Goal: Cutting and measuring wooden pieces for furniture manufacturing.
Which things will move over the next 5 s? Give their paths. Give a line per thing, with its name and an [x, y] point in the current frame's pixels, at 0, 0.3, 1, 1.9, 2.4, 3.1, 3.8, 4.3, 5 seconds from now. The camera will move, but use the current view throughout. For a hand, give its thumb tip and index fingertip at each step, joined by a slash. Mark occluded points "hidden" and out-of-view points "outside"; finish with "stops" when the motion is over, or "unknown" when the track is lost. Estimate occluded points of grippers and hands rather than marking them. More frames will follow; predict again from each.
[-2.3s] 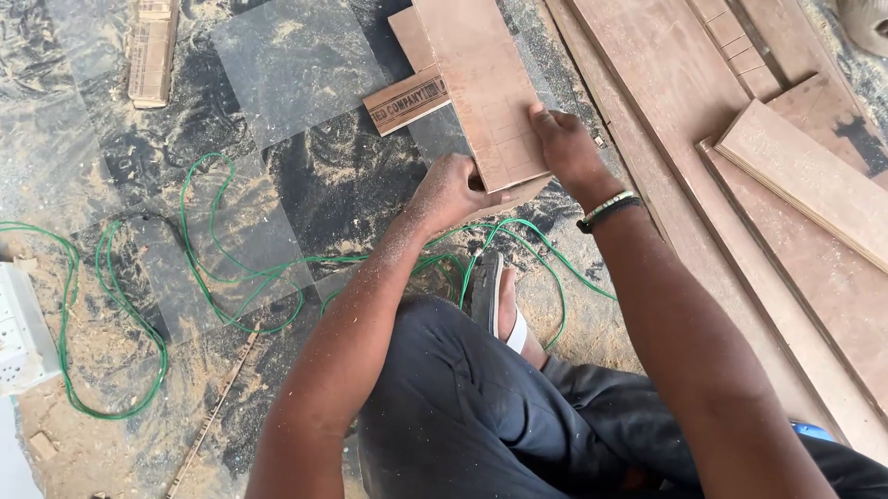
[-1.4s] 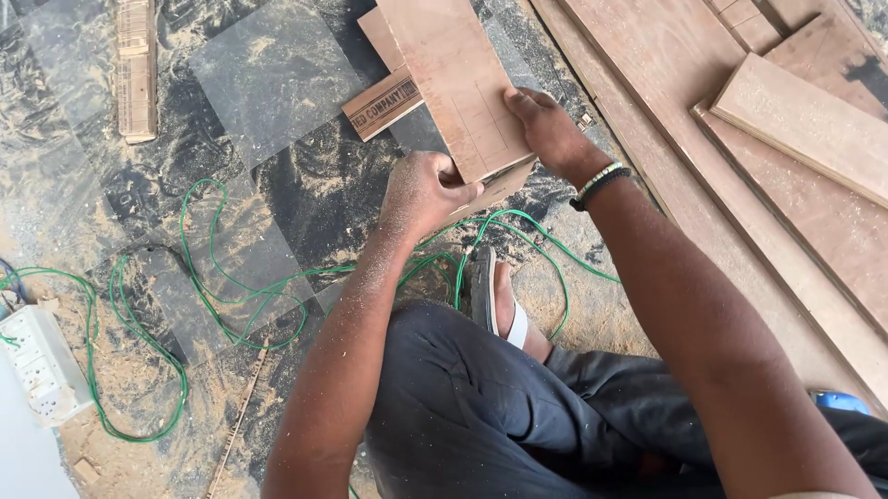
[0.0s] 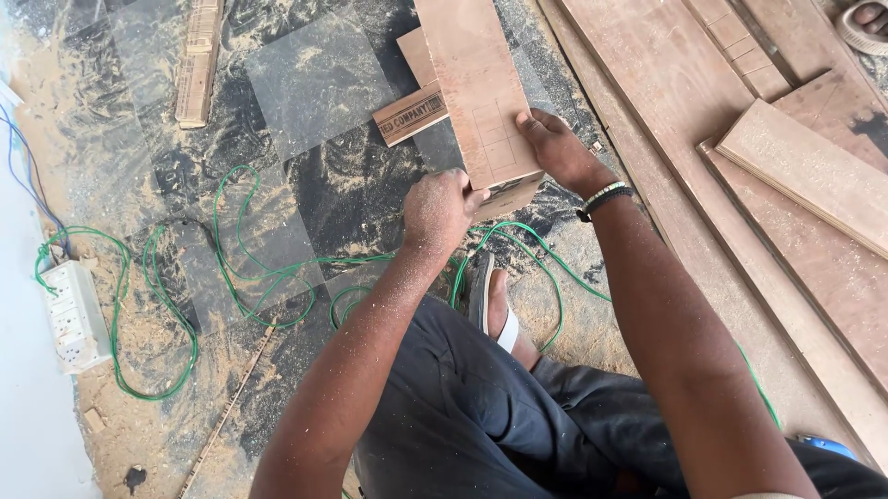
long plywood plank: [476, 80] [476, 93] [487, 142] [484, 122] [489, 126] [494, 124] stops
left hand: [488, 194]/[464, 194] [492, 198]/[465, 198] [487, 196]/[467, 196] [483, 206]/[460, 208] [483, 203]/[456, 155] [488, 202]/[473, 150] stops
right hand: [517, 112]/[508, 122] [518, 115]/[517, 120] [515, 123]/[512, 126] [511, 126]/[503, 130] [517, 125]/[509, 129] [522, 126]/[516, 133] [518, 130]/[515, 140] [519, 131]/[518, 144] [526, 130]/[527, 146]

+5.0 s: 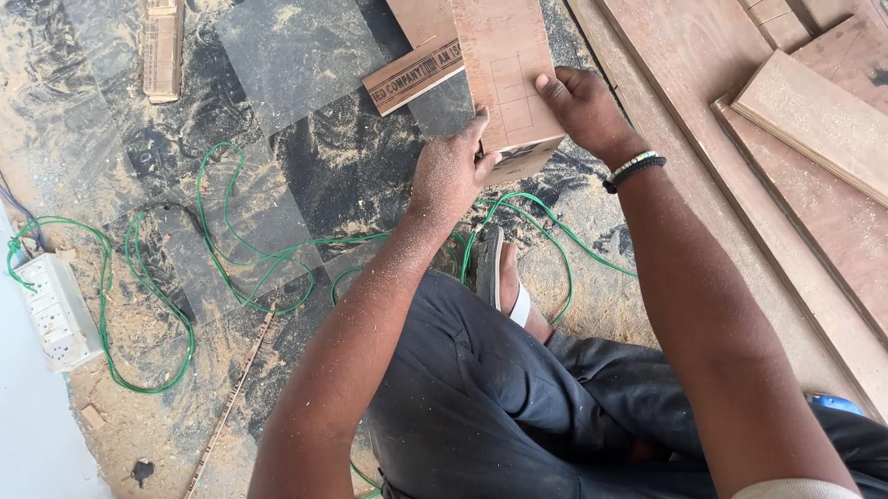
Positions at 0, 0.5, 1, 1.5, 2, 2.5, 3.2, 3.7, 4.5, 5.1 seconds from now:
long plywood plank: [505, 62] [512, 59] [503, 42] [504, 37] [498, 23] [498, 1] outside [487, 3] [524, 35] [510, 40]
L-shaped plywood piece with white face: [522, 164] [526, 164] [540, 156] [540, 156] [540, 156] [540, 156] [540, 156] [540, 156] [515, 150] [515, 149]
left hand: [501, 158]/[481, 108] [507, 158]/[485, 104] [557, 168]/[528, 79] [557, 150]/[539, 76] [547, 148]/[543, 73] [549, 140]/[546, 69] [546, 132]/[538, 62] [551, 139]/[536, 62] [507, 151]/[492, 139] [501, 150]/[477, 147]
right hand: [538, 77]/[537, 95] [543, 75]/[540, 97] [541, 87]/[539, 101] [545, 85]/[535, 90] [543, 80]/[531, 84] [545, 78]/[532, 79] [538, 74]/[523, 77] [538, 72]/[525, 76] [559, 68]/[553, 83] [542, 68]/[539, 88]

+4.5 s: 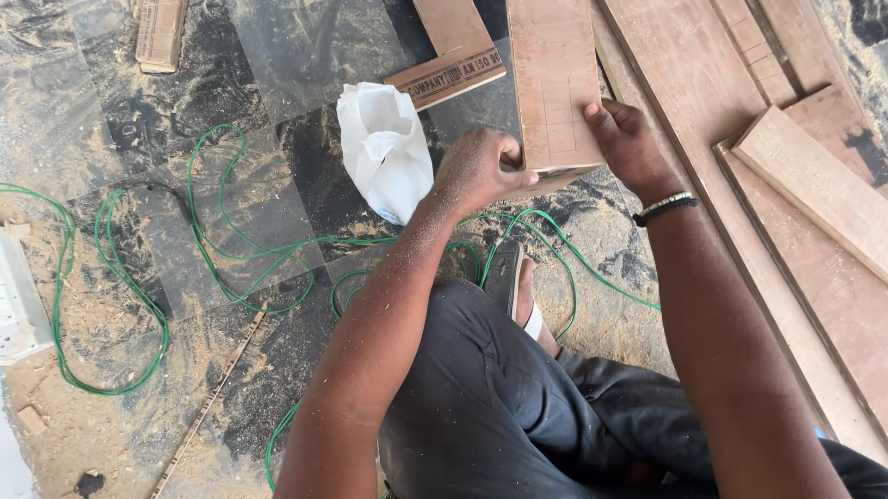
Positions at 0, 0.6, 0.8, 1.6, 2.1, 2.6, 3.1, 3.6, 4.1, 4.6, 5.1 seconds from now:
long plywood plank: [555, 72] [545, 75] [544, 75] [530, 76] [503, 95] [499, 88] [507, 83] stops
L-shaped plywood piece with white face: [544, 184] [545, 184] [545, 181] [526, 181] [501, 213] stops
white plastic bag: [384, 152] [384, 152] [384, 152] [384, 152] [376, 181] [366, 175] [339, 182] [337, 191] stops
small nails: hidden hidden hidden hidden hidden hidden hidden [308, 173] [583, 209] [570, 220] [594, 214]
left hand: [536, 184]/[519, 171] [528, 182]/[503, 177] [526, 178]/[502, 173] [491, 170]/[477, 159] [435, 204]/[413, 206] [382, 185]/[383, 180] [346, 177]/[344, 178] [331, 166]/[329, 165] [591, 213]/[590, 213] [569, 213]/[575, 210] [597, 222]/[592, 213]
right hand: [587, 106]/[575, 119] [572, 105]/[562, 123] [569, 101]/[561, 120] [562, 98]/[554, 117] [564, 140]/[565, 131] [568, 157]/[569, 152] [565, 238]/[569, 228] [548, 231]/[549, 223] [602, 224]/[600, 217] [595, 211]/[592, 216] [603, 211]/[594, 214]

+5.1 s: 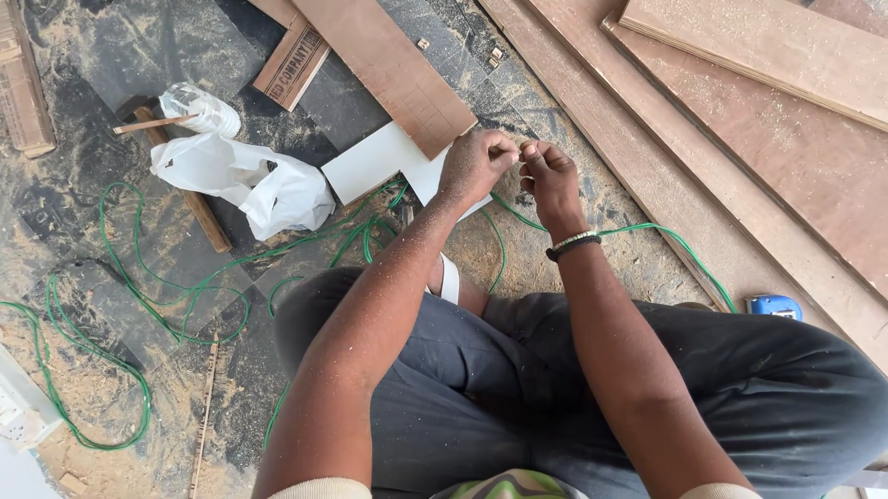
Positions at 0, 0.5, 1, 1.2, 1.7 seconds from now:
long plywood plank: [386, 62] [386, 62] [386, 62] [386, 62] outside
left hand: [518, 157]/[515, 151] [512, 144]/[507, 155] [487, 125]/[471, 147] [465, 116]/[432, 90] [450, 79]/[464, 40]
right hand: [530, 146]/[523, 151] [528, 147]/[523, 149] [525, 159]/[520, 152] [536, 157]/[534, 150] [561, 153]/[559, 150]

